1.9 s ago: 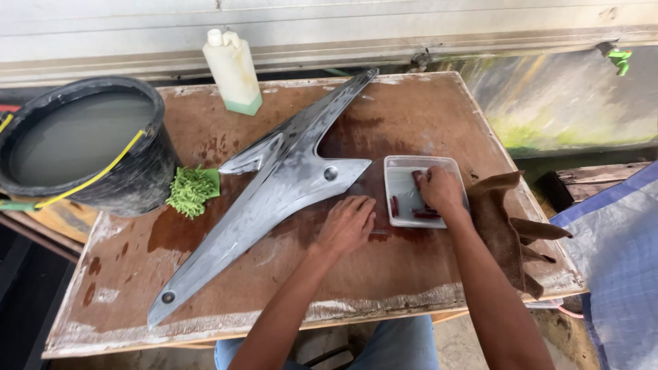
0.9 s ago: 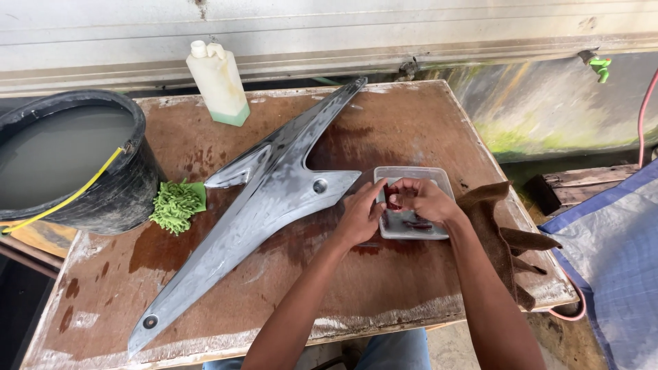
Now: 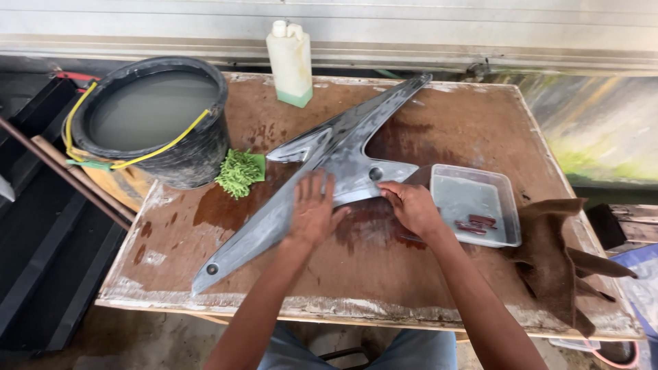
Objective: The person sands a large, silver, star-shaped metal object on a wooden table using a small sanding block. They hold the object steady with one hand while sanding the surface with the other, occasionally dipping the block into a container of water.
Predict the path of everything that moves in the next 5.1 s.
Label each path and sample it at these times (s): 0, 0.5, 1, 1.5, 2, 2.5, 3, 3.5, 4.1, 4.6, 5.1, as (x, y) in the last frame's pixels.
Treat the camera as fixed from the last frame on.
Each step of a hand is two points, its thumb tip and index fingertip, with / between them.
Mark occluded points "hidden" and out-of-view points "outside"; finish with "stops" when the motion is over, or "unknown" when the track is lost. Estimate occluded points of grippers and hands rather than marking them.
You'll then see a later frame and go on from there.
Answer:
silver star-shaped panel: (334, 171) (336, 171) (341, 168) (337, 183) (334, 186) stops
small dark red sanding block: (381, 186) (376, 176) (365, 180) (371, 189) (366, 193) (362, 200) (347, 204) (349, 203) (375, 195) (348, 203) (370, 199)
left hand: (349, 211)/(331, 177) (325, 221)/(306, 174) (328, 218)/(310, 172) (318, 239)/(304, 187) (318, 243)/(301, 190) (321, 242)/(305, 192) (325, 241)/(304, 191) (319, 241)/(305, 191) (334, 232)/(306, 187) stops
right hand: (385, 194)/(376, 188) (380, 191)/(368, 177) (370, 200)/(358, 183) (375, 212)/(364, 192) (369, 215)/(356, 193) (362, 224)/(352, 204) (350, 229)/(338, 207) (357, 227)/(344, 208) (378, 218)/(370, 198) (352, 226)/(339, 206) (373, 220)/(361, 201)

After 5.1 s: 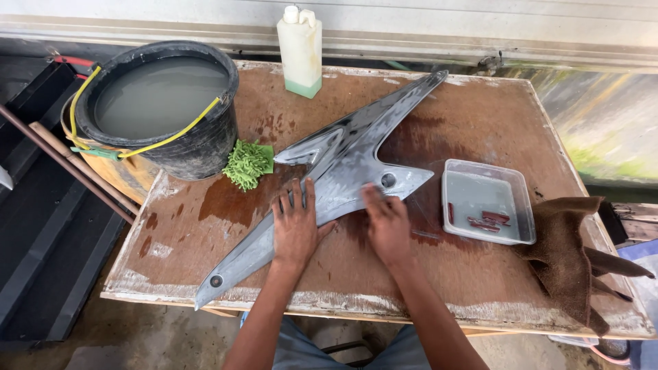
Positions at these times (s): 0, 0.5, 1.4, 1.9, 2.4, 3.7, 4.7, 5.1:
small dark red sanding block: (369, 190) (380, 185) (357, 193) (365, 191) (382, 185) (356, 196) (379, 194) (375, 197)
right hand: (373, 211)/(361, 192) (379, 211)/(372, 188) (363, 217)/(351, 196) (370, 215)/(358, 197) (383, 210)/(375, 188) (362, 218)/(349, 197) (383, 218)/(372, 195) (381, 222)/(369, 198)

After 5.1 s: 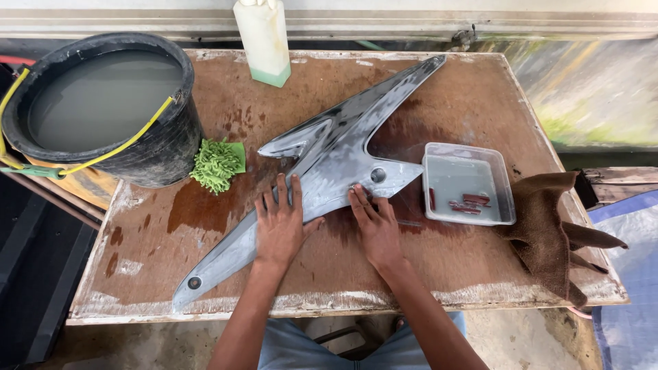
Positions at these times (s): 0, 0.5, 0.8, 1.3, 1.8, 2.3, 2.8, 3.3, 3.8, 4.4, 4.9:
small dark red sanding block: (356, 189) (352, 189) (357, 189) (357, 188) (384, 182) (363, 188) (352, 190) (371, 186) (362, 176) (364, 190) (360, 188)
right hand: (363, 214)/(349, 190) (362, 213)/(347, 192) (361, 213)/(348, 192) (364, 215)/(351, 192) (387, 208)/(379, 183) (367, 214)/(356, 191) (361, 215)/(346, 194) (376, 213)/(365, 188) (368, 199)/(356, 177) (375, 217)/(357, 192) (369, 214)/(353, 191)

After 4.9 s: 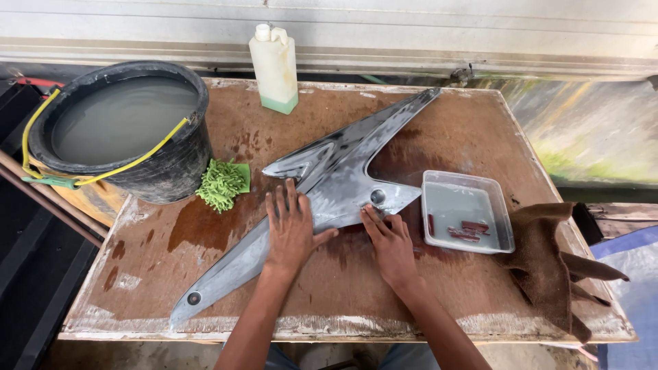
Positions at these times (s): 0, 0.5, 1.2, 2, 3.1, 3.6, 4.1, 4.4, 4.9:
small dark red sanding block: (367, 209) (371, 210) (364, 195) (359, 204) (367, 199) (360, 204) (362, 202) (366, 200) (360, 207)
left hand: (337, 235)/(300, 197) (336, 236)/(312, 186) stops
right hand: (375, 234)/(361, 211) (379, 236)/(363, 211) (372, 218)/(358, 197) (367, 226)/(353, 206) (373, 222)/(360, 200) (367, 226)/(353, 207) (367, 224)/(355, 205) (371, 223)/(359, 202) (368, 228)/(354, 211)

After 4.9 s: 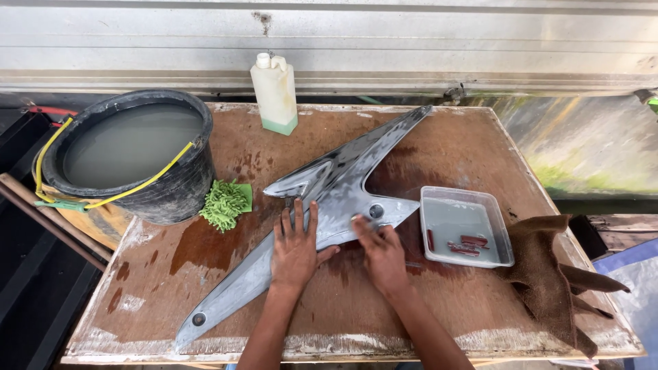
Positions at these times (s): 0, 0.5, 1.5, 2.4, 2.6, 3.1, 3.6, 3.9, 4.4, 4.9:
small dark red sanding block: (358, 220) (356, 223) (355, 224) (352, 225) (373, 214) (363, 218) (342, 229) (364, 217) (343, 228) (356, 219)
right hand: (367, 241)/(352, 224) (367, 243)/(350, 227) (368, 245)/(349, 226) (363, 247)/(346, 229) (381, 236)/(367, 214) (368, 242)/(354, 221) (354, 251)/(336, 233) (372, 239)/(357, 219) (354, 248)/(336, 232) (366, 240)/(350, 223)

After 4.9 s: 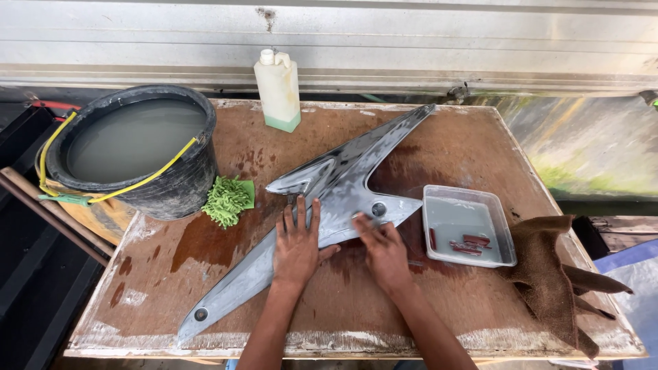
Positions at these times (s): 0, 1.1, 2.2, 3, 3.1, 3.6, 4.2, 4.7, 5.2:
small dark red sanding block: (359, 218) (358, 222) (381, 213) (381, 216) (384, 215) (362, 219) (367, 218) (364, 216) (341, 227)
right hand: (368, 238)/(353, 222) (367, 244)/(350, 223) (388, 241)/(377, 215) (388, 241)/(376, 216) (389, 242)/(378, 216) (370, 245)/(354, 221) (373, 240)/(362, 222) (371, 239)/(358, 222) (350, 246)/(333, 232)

